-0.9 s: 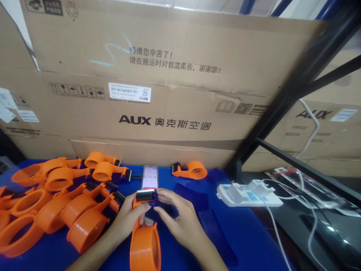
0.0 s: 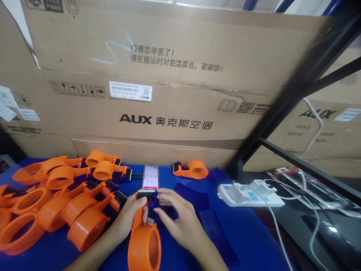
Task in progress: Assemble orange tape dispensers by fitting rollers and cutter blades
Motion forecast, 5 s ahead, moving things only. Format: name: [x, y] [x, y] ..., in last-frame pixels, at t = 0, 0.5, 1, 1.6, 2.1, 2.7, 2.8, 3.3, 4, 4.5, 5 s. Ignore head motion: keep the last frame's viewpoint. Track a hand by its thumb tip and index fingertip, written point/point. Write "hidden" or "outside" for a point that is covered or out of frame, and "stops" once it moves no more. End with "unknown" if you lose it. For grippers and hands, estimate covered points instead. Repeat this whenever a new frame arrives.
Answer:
orange tape dispenser: [144, 238] [144, 238] [146, 240] [157, 238] [150, 232] [138, 228] [138, 228] [154, 226] [158, 223] [144, 201] [140, 202]
small blue side cap: [156, 199] [155, 202] [153, 206] [155, 205] [147, 197] [136, 189] [136, 189] [147, 193] [147, 194] hidden hidden
blue plastic sheet: [192, 195] [192, 195] [192, 195] [192, 195] [192, 195] [179, 192] [181, 190] [170, 197] [163, 199] [161, 209] [157, 211]
left hand: [148, 197]/[150, 199] [148, 202]/[149, 199] [150, 208]/[153, 194] [157, 208]/[162, 198] [146, 193]/[156, 195] [138, 182]/[150, 185] [138, 182]/[150, 184] [144, 190]/[149, 185] [145, 195]/[146, 183] [150, 211]/[145, 179] [152, 206]/[146, 186]
right hand: [158, 208]/[155, 197] [158, 210]/[154, 200] [156, 210]/[154, 198] [157, 207]/[157, 193] [168, 192]/[160, 187] [183, 189]/[181, 188] [186, 185]/[184, 183] [165, 199]/[164, 181] [157, 206]/[155, 192] [156, 217]/[158, 187] [151, 219]/[153, 191]

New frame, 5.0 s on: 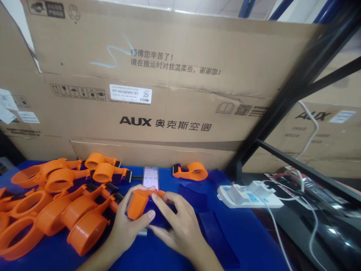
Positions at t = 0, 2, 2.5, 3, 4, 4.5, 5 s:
orange tape dispenser: [140, 205] hidden hidden outside outside stops
right hand: [152, 222]/[153, 193] [177, 189]/[169, 200] [183, 195]/[186, 187] [178, 193]/[179, 189] [176, 194]/[177, 190] [174, 194]/[175, 190] [173, 196]/[174, 191]

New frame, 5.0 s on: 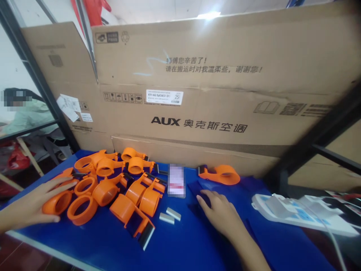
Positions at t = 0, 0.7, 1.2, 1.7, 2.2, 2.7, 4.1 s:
orange tape dispenser frame: [86, 186] [86, 186] [86, 186] [104, 173] [104, 160] [175, 211] [180, 212]
orange tape dispenser frame: [83, 209] [102, 200] [104, 196] [107, 189] [109, 173] [203, 251] [199, 254]
orange tape dispenser: [59, 200] hidden hidden [75, 211] stops
left hand: [65, 206]/[73, 185] [92, 209]/[102, 196] [95, 204]/[101, 195] [98, 198]/[100, 190] [98, 185]/[93, 182] [160, 264]/[164, 250] [177, 269]/[180, 267]
right hand: [200, 195]/[201, 192] [200, 195]/[201, 192] [200, 196]/[200, 192] [200, 196]/[200, 192] [200, 196]/[201, 192] [214, 183]/[212, 184] [223, 183]/[218, 185]

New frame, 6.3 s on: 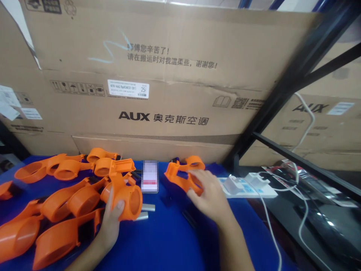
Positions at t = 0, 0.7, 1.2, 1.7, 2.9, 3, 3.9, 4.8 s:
orange tape dispenser frame: [124, 193] [133, 183] [131, 189] hidden [142, 228] [142, 228] [139, 228] [145, 226]
orange tape dispenser frame: [185, 178] [190, 178] [198, 184] stops
metal cutter blade: [148, 207] [148, 207] [148, 209] [163, 185] [162, 183] [164, 181] [163, 186] [158, 184]
left hand: [122, 196]/[118, 182] [132, 182]/[130, 173] [126, 185]/[130, 177] unknown
right hand: [191, 186]/[186, 172] [194, 181]/[193, 170] [152, 213]/[150, 208] [166, 184]/[165, 190] [166, 184]/[164, 181] [167, 183]/[165, 179] [165, 185]/[164, 183] [166, 183]/[168, 190]

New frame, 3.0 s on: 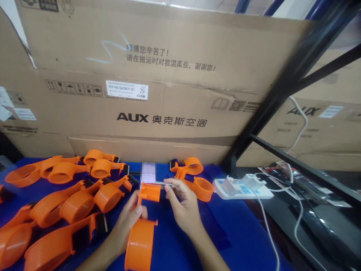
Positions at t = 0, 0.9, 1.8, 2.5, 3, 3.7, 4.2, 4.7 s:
orange tape dispenser frame: [141, 232] [137, 232] [143, 229] [144, 231] [137, 231] [128, 230] [134, 234] [134, 234]
metal cutter blade: [164, 184] [163, 188] [157, 187] [148, 190] [145, 186] [141, 182] [147, 185] [147, 185]
left hand: [142, 203]/[146, 198] [139, 203]/[140, 219] [142, 201]/[148, 195] [145, 202]/[148, 206] unknown
right hand: [167, 186]/[165, 182] [165, 188]/[163, 186] [166, 186]/[167, 192] [158, 194]/[155, 199] [146, 226]/[143, 213] [169, 206]/[168, 197] [167, 199]/[164, 198] [188, 196]/[184, 191]

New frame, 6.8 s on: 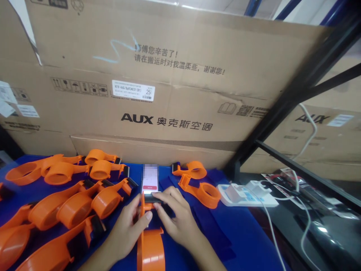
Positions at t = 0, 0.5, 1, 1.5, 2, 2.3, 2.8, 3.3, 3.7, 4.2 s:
orange tape dispenser frame: [149, 241] [135, 241] [138, 247] [139, 246] [139, 246] [141, 243] [141, 244] [140, 244] [146, 244] [142, 250]
metal cutter blade: [149, 192] [141, 192] [144, 194] [145, 194] [145, 194] [144, 193] [143, 192] [143, 192] [141, 195] [143, 199]
black roller: [152, 198] [143, 196] [147, 200] [147, 201] [147, 200] [146, 199] [146, 197] [145, 197] [142, 201] [143, 205]
small blue side cap: [167, 209] [167, 209] [162, 208] [159, 213] [162, 200] [157, 202] [157, 201] [156, 200] [153, 201] [154, 206]
left hand: [152, 210]/[153, 199] [141, 194]/[137, 218] [145, 198]/[141, 214] [146, 197]/[142, 209] [146, 198]/[143, 210] [145, 196]/[143, 211] [144, 194]/[141, 215] [142, 194]/[140, 218] [147, 205]/[145, 208] [146, 208]/[144, 215]
right hand: [159, 204]/[152, 195] [173, 199]/[169, 194] [167, 214]/[164, 206] [154, 221]/[157, 209] [162, 200]/[168, 203] [153, 210]/[163, 209] [157, 206]/[164, 207] [152, 208]/[158, 201] [152, 209]/[160, 210] [153, 213]/[162, 216]

